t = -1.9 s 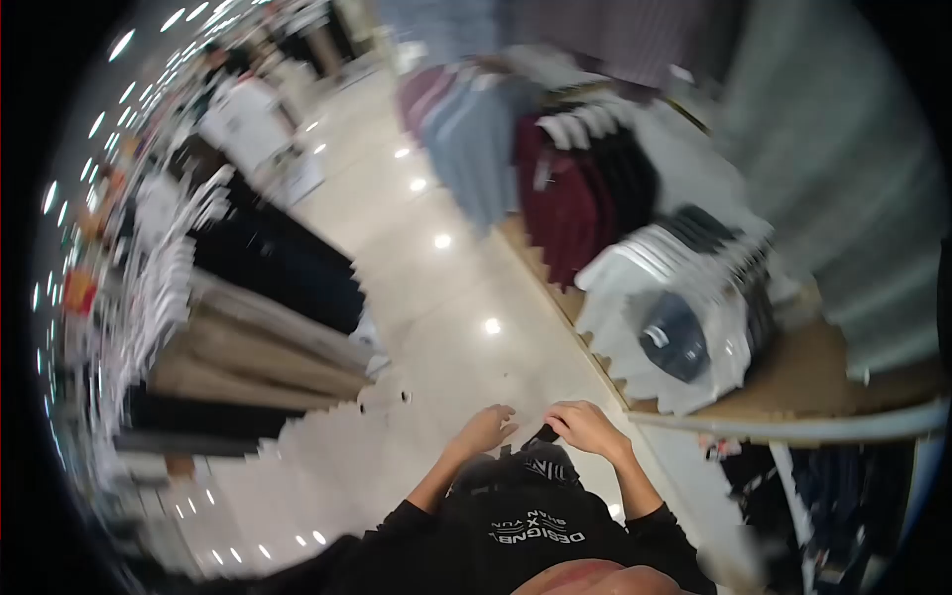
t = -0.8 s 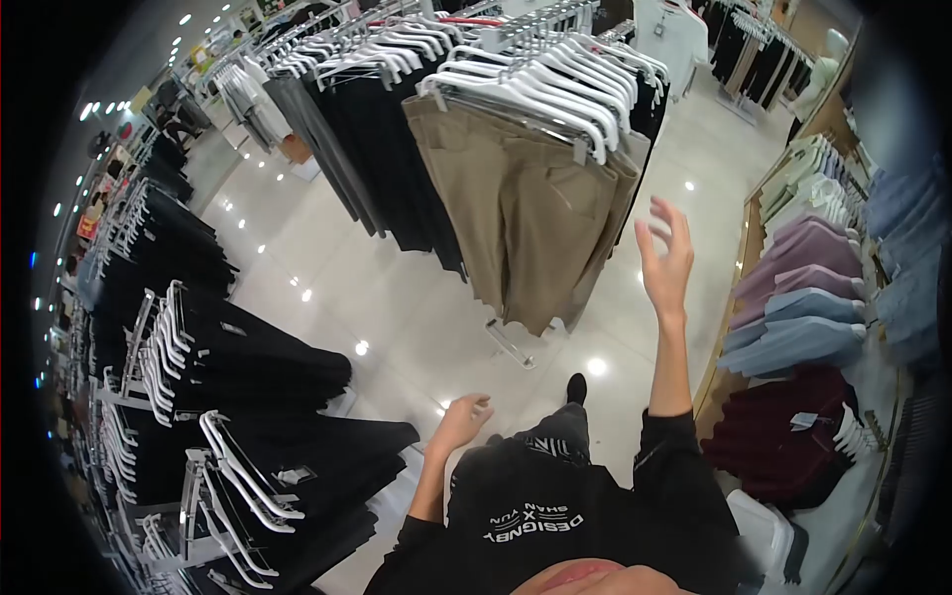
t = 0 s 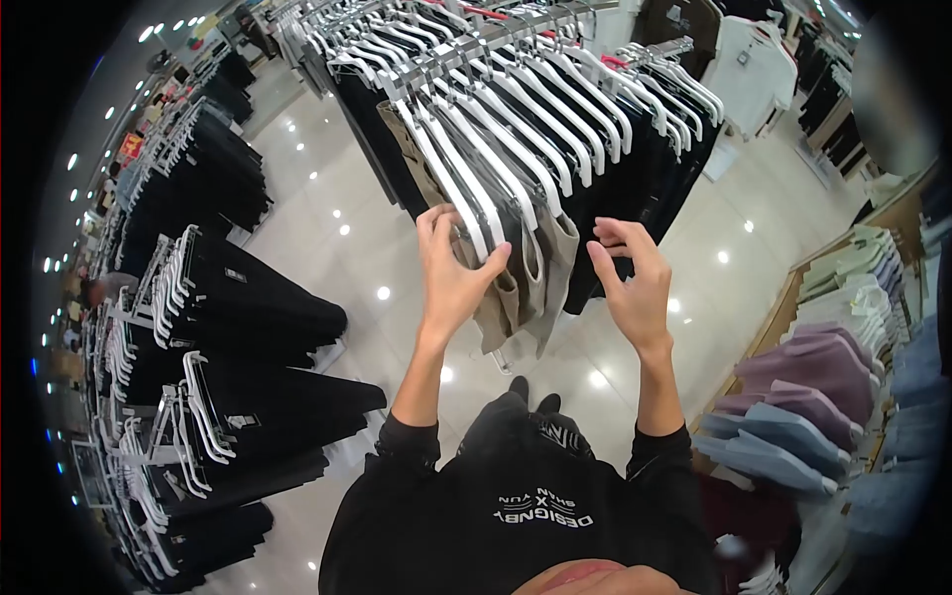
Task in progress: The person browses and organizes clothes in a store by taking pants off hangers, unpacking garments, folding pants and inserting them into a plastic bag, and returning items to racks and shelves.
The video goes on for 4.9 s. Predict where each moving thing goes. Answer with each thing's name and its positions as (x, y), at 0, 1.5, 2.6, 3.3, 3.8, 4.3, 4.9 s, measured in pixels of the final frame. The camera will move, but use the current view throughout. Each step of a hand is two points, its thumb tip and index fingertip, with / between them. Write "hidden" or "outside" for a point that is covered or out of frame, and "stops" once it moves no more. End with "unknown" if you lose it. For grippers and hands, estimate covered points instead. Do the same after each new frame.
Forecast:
black pants on white hanger: (547, 208) (552, 149) (747, 252) (630, 431) (598, 458) (607, 454) (657, 391)
left hand: (501, 244)/(467, 216) (477, 182)/(449, 161) (657, 241)/(630, 224) (577, 473)/(573, 454) (559, 517)/(561, 502) (564, 515)/(563, 494) (577, 425)/(579, 416)
right hand: (590, 246)/(600, 225) (544, 132)/(562, 124) (845, 225)/(833, 226) (759, 396)/(752, 380) (698, 447)/(695, 436) (702, 444)/(697, 433) (767, 386)/(763, 378)

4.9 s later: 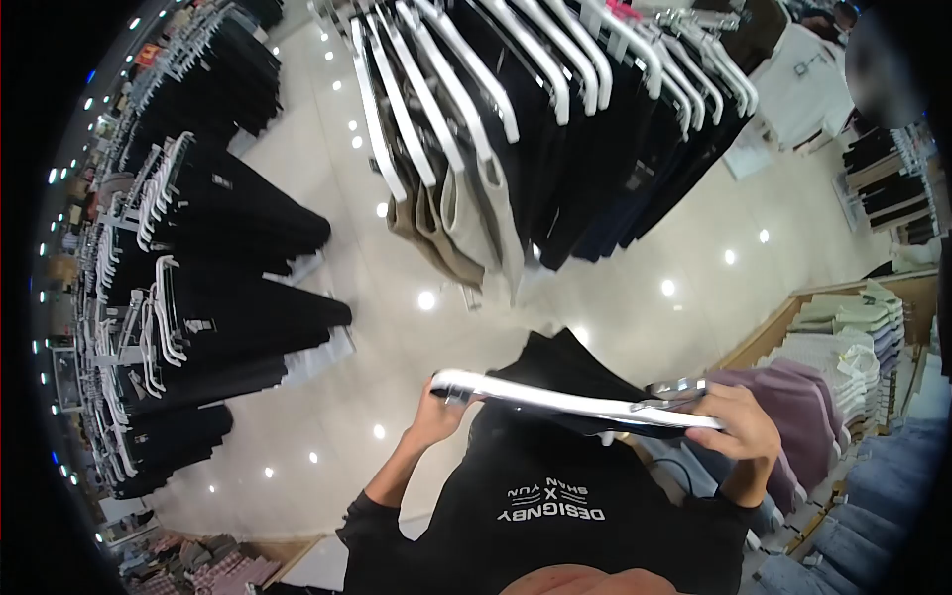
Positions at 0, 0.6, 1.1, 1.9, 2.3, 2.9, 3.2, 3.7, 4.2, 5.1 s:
black pants on white hanger: (565, 390) (680, 325) (661, 364) (542, 196) (637, 201) (637, 201) (637, 201) hidden hidden hidden
black pants on white hanger: (625, 149) (625, 149) (625, 149) (625, 149) (629, 138) (616, 132) (676, 172) (647, 368) (565, 439) (690, 291)
left hand: (477, 397)/(481, 388) (508, 112)/(509, 89) (475, 136)/(487, 96) (478, 133)/(487, 95) (531, 95)/(544, 47) (551, 116)/(556, 66) (612, 216)/(620, 188) (558, 357)/(562, 340) (508, 472)/(517, 456) (595, 166)/(616, 135)
right hand: (690, 435)/(690, 423) (805, 383)/(795, 389) (666, 122)/(669, 153) (492, 76)/(507, 73) (614, 26)/(618, 32) (651, 38)/(664, 53) (814, 190)/(802, 192) (785, 407)/(779, 393) (679, 478)/(670, 464) (825, 373)/(819, 366)

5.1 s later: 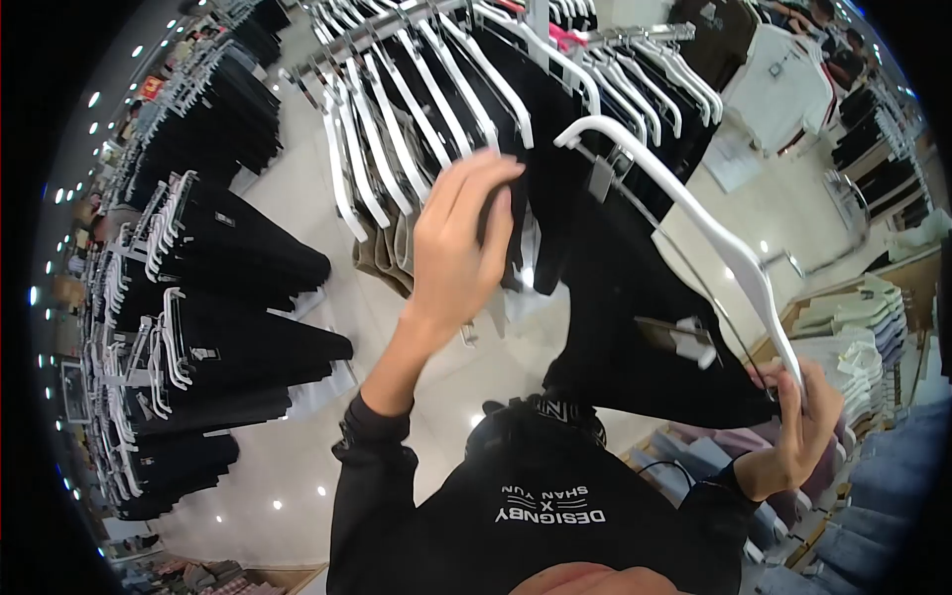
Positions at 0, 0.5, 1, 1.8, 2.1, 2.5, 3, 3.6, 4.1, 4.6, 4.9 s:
black pants on white hanger: (647, 305) (581, 177) (573, 183) hidden hidden hidden hidden hidden hidden hidden hidden
left hand: (501, 197)/(514, 167) (514, 151)/(524, 115) (517, 181)/(518, 142) (366, 529)/(363, 525) (362, 562)/(363, 561) outside outside outside outside outside (348, 580)/(360, 583)
right hand: (782, 373)/(775, 366) (609, 91)/(620, 107) (534, 75)/(534, 80) (331, 491)/(333, 487) (319, 536)/(322, 538) (307, 573)/(313, 576) outside outside outside outside outside

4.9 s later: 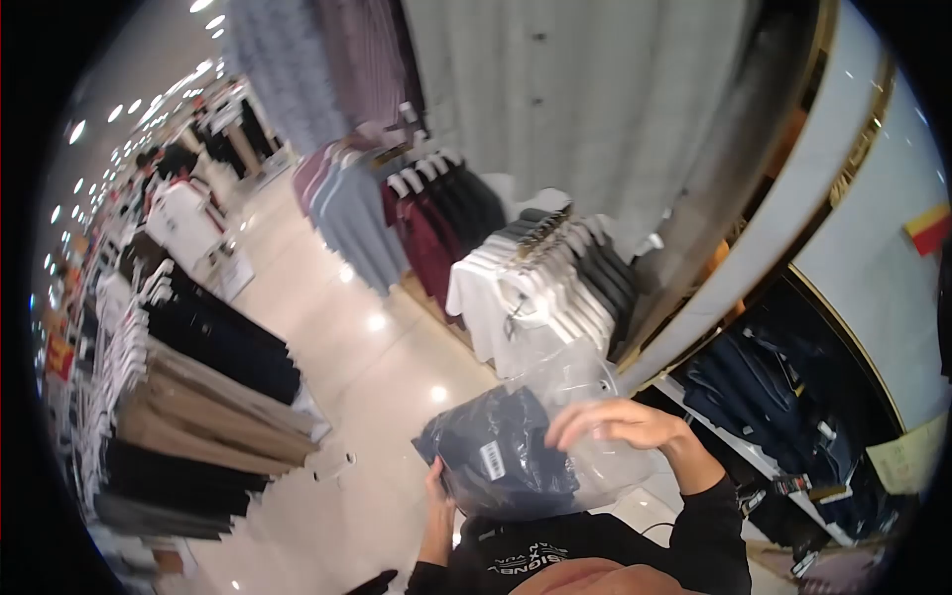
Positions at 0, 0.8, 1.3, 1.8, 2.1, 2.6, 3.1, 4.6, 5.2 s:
clear plastic bag: (528, 439) (453, 458) (459, 452) (489, 452) (418, 428) (376, 375) (448, 340) (534, 306) (526, 302)
dark navy pants: (498, 451) (438, 474) (442, 466) (479, 460) (676, 430) (580, 498) (525, 465) (564, 372) (572, 390)
left hand: (433, 456)/(447, 446) (365, 469)/(390, 449) (376, 459)/(386, 449) (359, 466)/(373, 462) (326, 461)/(338, 456) (308, 421)/(312, 410) (344, 405)/(358, 401) (474, 264)/(475, 255) (418, 300)/(425, 283)
right hand: (595, 441)/(562, 445) (478, 474)/(469, 472) (468, 495)/(464, 493) (493, 454)/(494, 448) (648, 466)/(647, 451) (547, 499)/(541, 428) (554, 491)/(513, 434) (557, 358)/(561, 328) (587, 396)/(577, 343)

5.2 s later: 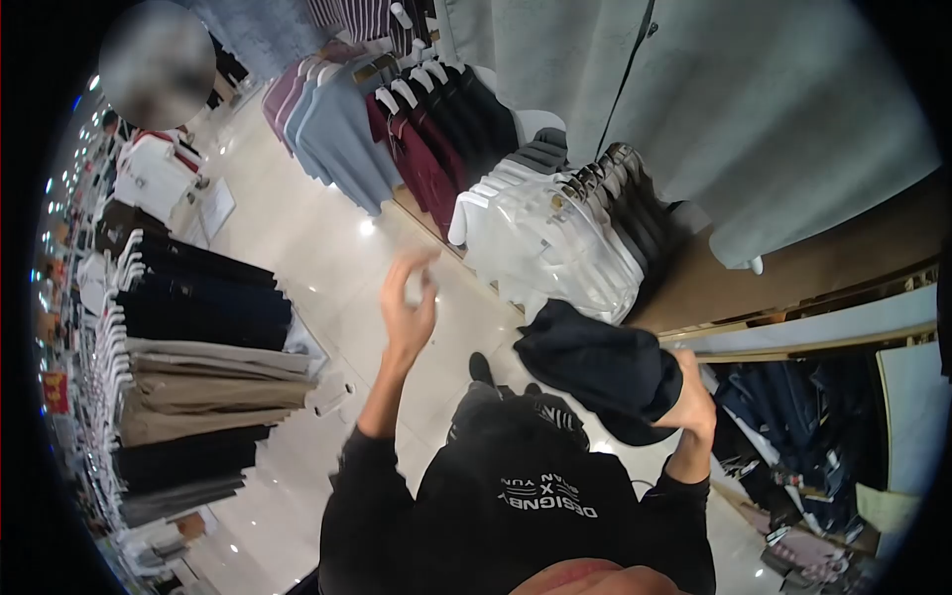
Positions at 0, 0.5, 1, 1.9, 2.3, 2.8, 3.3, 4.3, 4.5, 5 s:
dark navy pants: (602, 369) (440, 442) (341, 513) (265, 561) (225, 558) (202, 547) (155, 547) (131, 521) (130, 511) (132, 503)
left hand: (426, 277)/(433, 257) (436, 445)/(457, 424) (344, 514)/(347, 488) (270, 570)/(267, 555) (236, 552)/(237, 540) (206, 542)/(208, 536) (185, 566)/(176, 578) (124, 519)/(122, 516) (125, 510)/(124, 504) (134, 509)/(133, 502)
right hand: (633, 411)/(628, 347) (487, 481)/(448, 470) (355, 568)/(321, 526) (238, 512)/(227, 501) (212, 541)/(199, 559) (183, 531)/(182, 544) (146, 544)/(151, 547) (126, 511)/(119, 499) (127, 508)/(126, 504) (141, 515)/(135, 505)

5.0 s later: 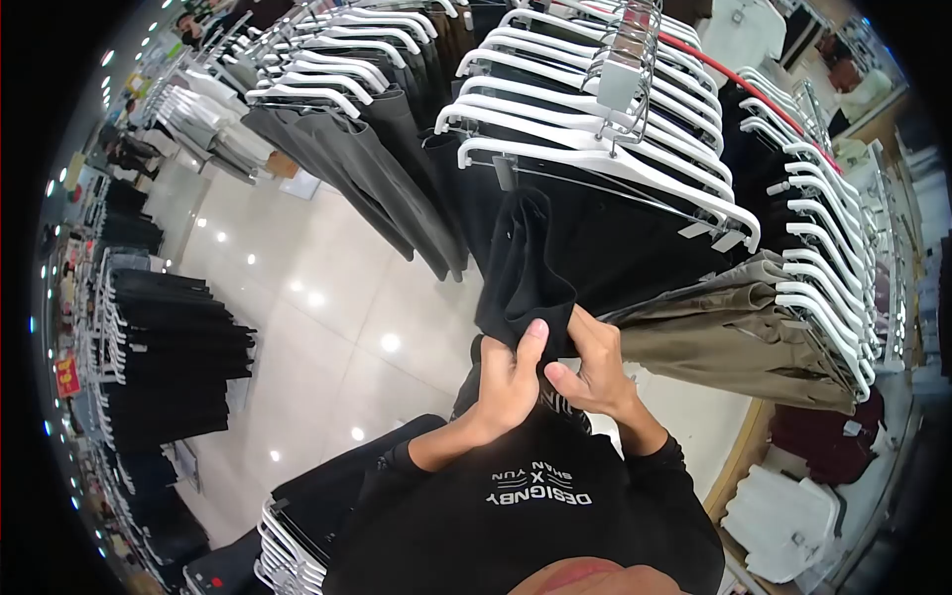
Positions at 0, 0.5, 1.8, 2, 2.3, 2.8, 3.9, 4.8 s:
dark navy pants: (525, 283) (515, 291) (580, 318) (610, 337) (611, 344) (586, 326) (588, 334) (599, 328)
white clip hanger: (613, 167) (613, 167) (613, 167) (613, 167) (613, 167) (608, 178) (569, 192) (569, 197)
left hand: (544, 328)/(544, 297) (488, 291)/(532, 296) (521, 251)/(508, 242) (589, 396)/(653, 270) (618, 331)/(618, 312) (616, 319)/(625, 306) (615, 325)/(622, 310) (631, 320)/(634, 302)
right hand: (531, 361)/(547, 316) (499, 339)/(527, 304) (692, 335)/(687, 325) (646, 322)/(660, 322) (673, 341)/(677, 340) (714, 258)/(730, 243) (684, 300)/(698, 298) (671, 323)/(678, 307)

